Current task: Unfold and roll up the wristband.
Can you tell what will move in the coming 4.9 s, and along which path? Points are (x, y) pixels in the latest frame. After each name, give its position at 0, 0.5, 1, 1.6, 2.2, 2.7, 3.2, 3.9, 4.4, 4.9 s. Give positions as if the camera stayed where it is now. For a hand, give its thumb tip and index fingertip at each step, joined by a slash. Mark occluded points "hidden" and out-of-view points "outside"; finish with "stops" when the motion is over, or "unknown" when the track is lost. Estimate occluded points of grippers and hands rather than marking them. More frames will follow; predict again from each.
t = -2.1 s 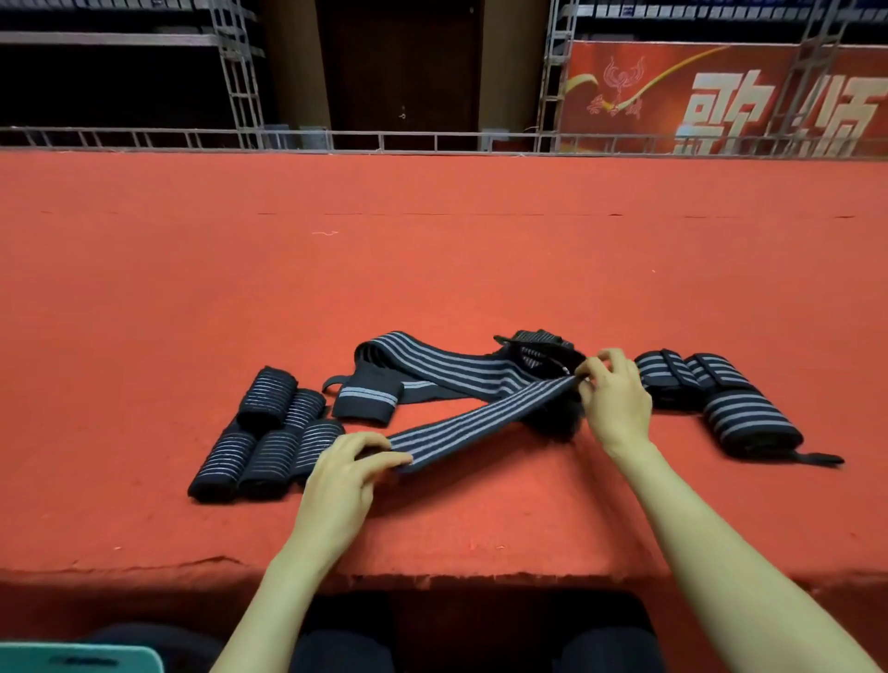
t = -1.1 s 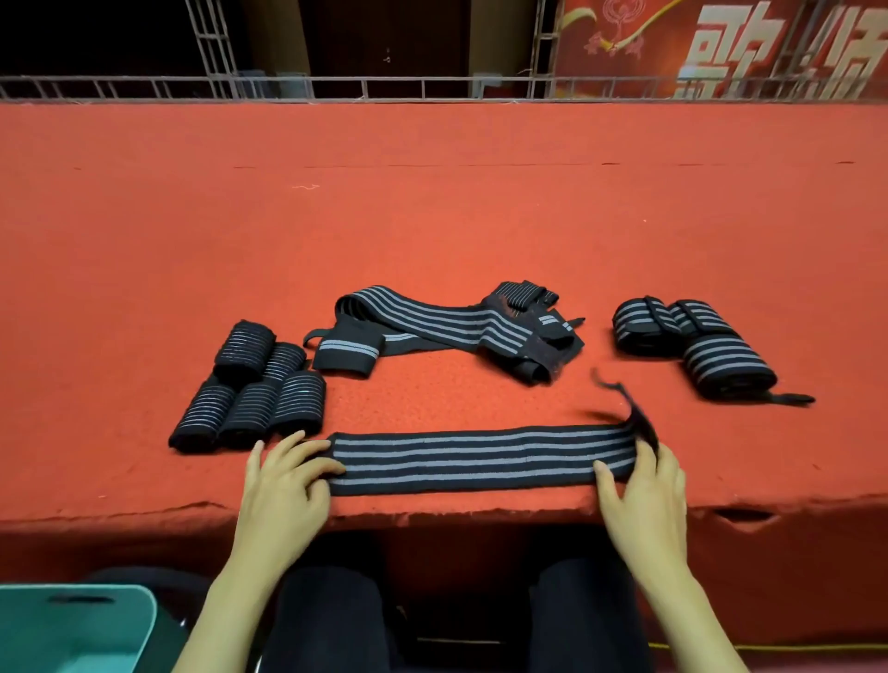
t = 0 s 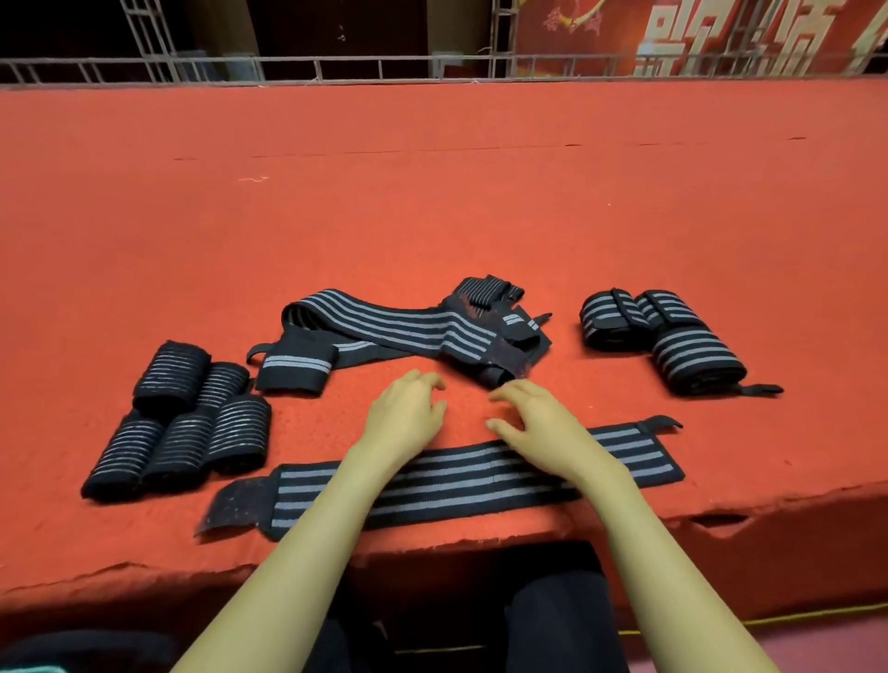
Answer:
black wrist wrap with four grey stripes: (388, 326) (390, 326) (373, 319) (384, 353) (385, 351) (400, 340) (441, 435) (467, 451) (468, 459) (455, 470)
black wrist wrap with double centre stripe: (516, 334) (516, 334) (504, 344) (500, 360) stops
left hand: (443, 394)/(443, 378) (507, 366)/(496, 347) (402, 328)/(420, 337) (356, 358)/(382, 353) (344, 339)/(372, 343) (259, 373)/(287, 365) (262, 447)/(284, 456) (266, 479)/(275, 513) (272, 475)/(271, 499) (233, 491)/(219, 527)
right hand: (487, 420)/(486, 396) (520, 335)/(509, 330) (482, 360)/(499, 338) (443, 341)/(443, 332) (416, 374)/(399, 341) (449, 320)/(458, 305) (487, 430)/(515, 405) (580, 411)/(610, 398) (457, 507)/(456, 436) (446, 521)/(443, 448)

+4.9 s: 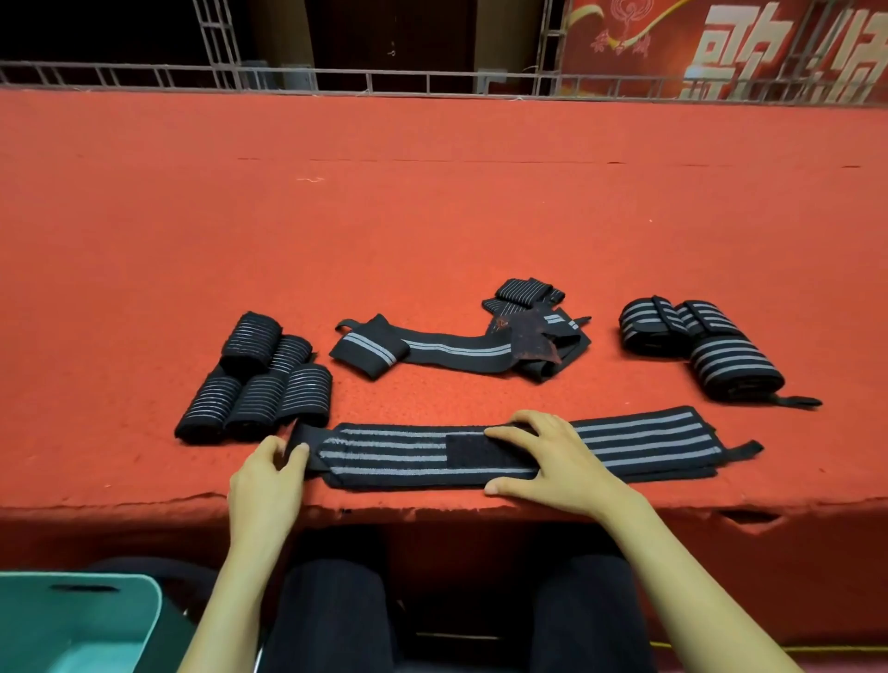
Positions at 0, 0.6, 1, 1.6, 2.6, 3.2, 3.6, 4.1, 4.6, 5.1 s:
black wrist wrap with four grey stripes: (465, 484) (465, 484) (465, 484) (511, 480) (557, 475) (568, 475) (589, 472) (603, 471) (443, 448) (430, 439)
black wrist wrap with four grey stripes: (493, 450) (488, 450) (499, 448) (504, 449) (525, 448) (542, 448) (563, 447) (577, 445) stops
left hand: (301, 442)/(290, 470) (281, 437)/(277, 449) (294, 447)/(285, 459) (293, 436)/(261, 456) (340, 443)/(338, 428) (393, 434)/(404, 427) (381, 453)/(358, 424) (427, 457)/(434, 414) (438, 453)/(440, 426) (434, 447)/(409, 425)
right hand: (489, 484)/(486, 425) (479, 483)/(477, 426) (432, 464)/(441, 422) (336, 479)/(328, 431) (422, 462)/(416, 425) (448, 460)/(442, 423) (475, 481)/(468, 424) (487, 479)/(483, 425) (497, 479)/(490, 423) (483, 478)/(480, 423)

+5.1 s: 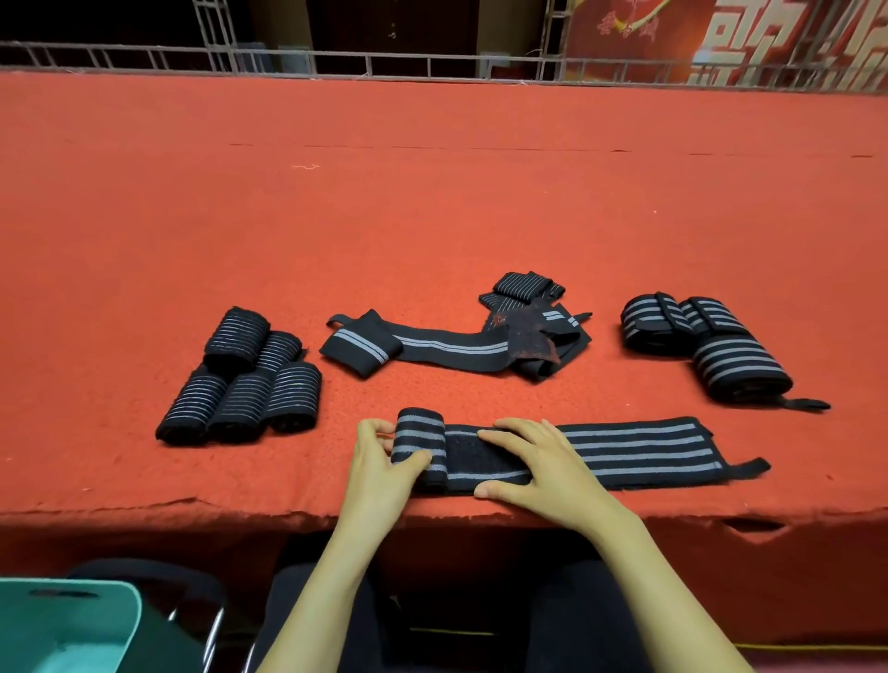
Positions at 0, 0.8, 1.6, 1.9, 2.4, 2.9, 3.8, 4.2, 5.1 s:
black wrist wrap with four grey stripes: (422, 444) (387, 440) (420, 447) (464, 434) (498, 450) (503, 439) (448, 435) (452, 442) (550, 438)
black wrist wrap with four grey stripes: (576, 452) (536, 451) (504, 454) (514, 454) (535, 455) (528, 447) (470, 445) (461, 446) (550, 438)
left hand: (426, 452)/(400, 429) (427, 467)/(401, 432) (429, 453)/(404, 417) (477, 457)/(468, 401) (490, 448)/(503, 422) (510, 445)/(482, 407) (485, 458)/(471, 422) (460, 452)/(436, 413) (565, 439)/(564, 431)
right hand: (476, 486)/(475, 426) (448, 494)/(446, 426) (488, 489)/(488, 422) (499, 493)/(499, 423) (512, 491)/(516, 423) (516, 492)/(517, 427) (464, 487)/(475, 418) (470, 493)/(479, 418) (581, 423)/(562, 427)

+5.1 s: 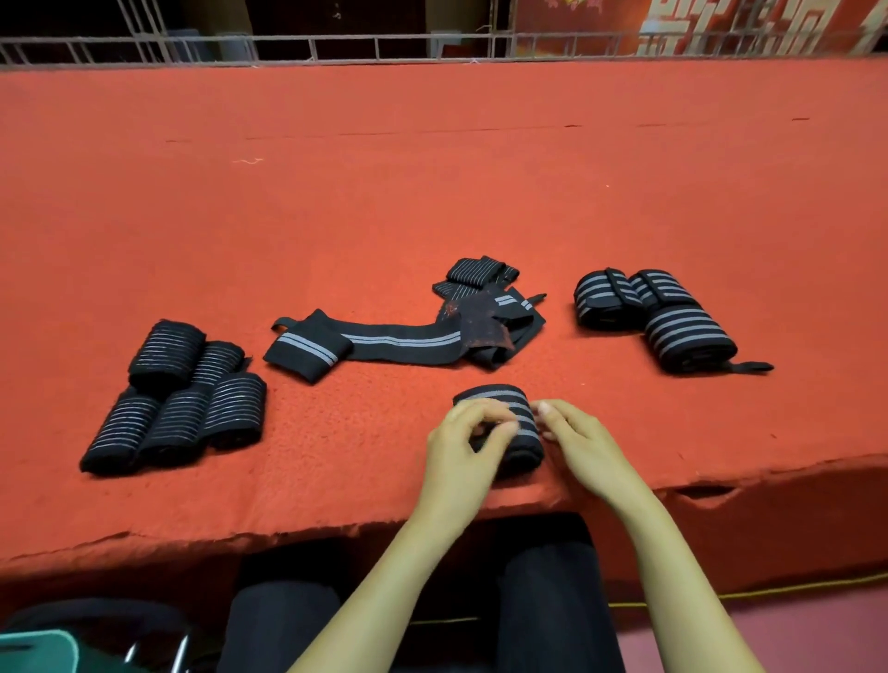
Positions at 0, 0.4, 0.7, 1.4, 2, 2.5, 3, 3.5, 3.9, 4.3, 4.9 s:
black wrist wrap with four grey stripes: (502, 427) (496, 432) (502, 409) (543, 390) (610, 344) (620, 341) (621, 338) (633, 342) stops
black wrist wrap with four grey stripes: (502, 427) (496, 432) (502, 403) (543, 390) (610, 344) (620, 341) (621, 338) (633, 342) stops
black wrist wrap with double centre stripe: (375, 341) (375, 341) (375, 341) (375, 341) (375, 341) (375, 341) (375, 341) (375, 341) (370, 340) (363, 337) (431, 320)
left hand: (516, 427)/(515, 419) (493, 418)/(464, 395) (500, 438)/(474, 368) (554, 386)/(531, 363) (626, 327)/(603, 341) (622, 348)/(576, 329) (597, 365)/(607, 327) (462, 341)/(457, 308) (464, 356)/(455, 316) (417, 334)/(428, 326) (393, 311)/(380, 303)
right hand: (535, 408)/(516, 415) (504, 417)/(509, 391) (520, 442)/(521, 370) (565, 393)/(566, 371) (636, 340)/(643, 331) (640, 342)/(643, 333) (634, 351)/(630, 321) (494, 350)/(487, 315) (465, 350)/(469, 313) (459, 365)/(454, 330) (448, 348)/(454, 334)

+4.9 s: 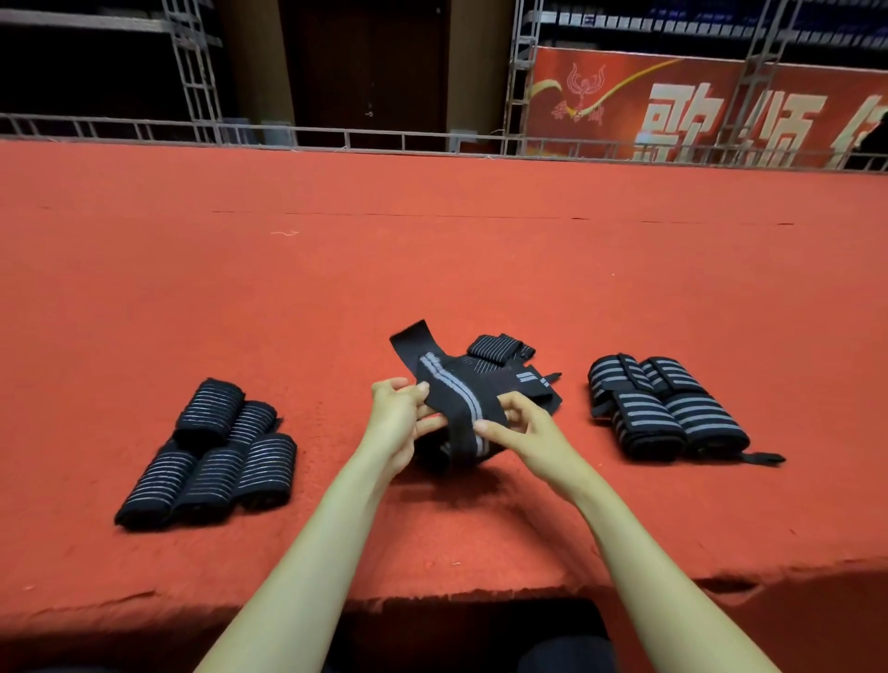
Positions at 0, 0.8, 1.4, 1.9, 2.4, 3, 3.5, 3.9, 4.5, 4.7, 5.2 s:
black wrist wrap with double centre stripe: (458, 395) (479, 396) (456, 493) (478, 510) (481, 529) (484, 536) (488, 546) stops
black wrist wrap with double centre stripe: (530, 389) (530, 389) (530, 389) (530, 389) (530, 389) (530, 389) (511, 404) (510, 406) (500, 415) (489, 416) (463, 438)
left hand: (423, 386)/(411, 377) (376, 398)/(363, 390) (335, 470)/(326, 469) (324, 540)/(285, 463) (312, 551)/(286, 470) (422, 523)/(424, 496) (483, 432)/(479, 409) (498, 399)/(481, 380) (493, 429)/(488, 423) (449, 418)/(441, 413) (394, 445)/(400, 432)
right hand: (475, 424)/(480, 410) (537, 402)/(562, 403) (551, 507)/(554, 479) (560, 523)/(562, 498) (512, 513)/(536, 497) (508, 507)/(509, 499) (527, 413)/(535, 378) (538, 389)/(527, 376) (513, 419)/(498, 411) (490, 445)/(477, 435) (468, 463)/(466, 421)

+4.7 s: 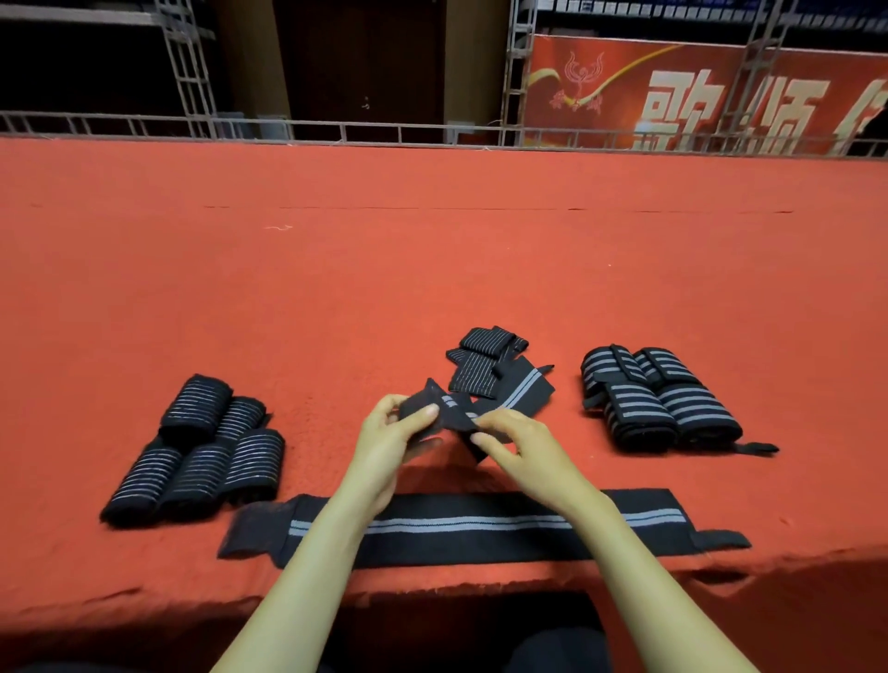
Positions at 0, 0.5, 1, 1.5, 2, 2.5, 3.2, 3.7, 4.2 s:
black wrist wrap with double centre stripe: (479, 409) (448, 433) (448, 455) (451, 456) (452, 499) (442, 511) (457, 522) (458, 522) (468, 523)
left hand: (437, 411)/(428, 406) (379, 440)/(385, 427) (333, 442)/(334, 427) (318, 455)/(312, 445) (302, 486)/(299, 481) (267, 492)/(261, 486) (271, 513)/(261, 469) (254, 520)/(241, 485) (242, 511)/(234, 479)
right hand: (478, 438)/(466, 428) (458, 456)/(456, 414) (461, 463)/(478, 445) (560, 436)/(553, 433) (513, 540)/(521, 517) (500, 563)/(512, 493) (528, 558)/(534, 495) (500, 555)/(502, 482) (374, 564)/(375, 502)

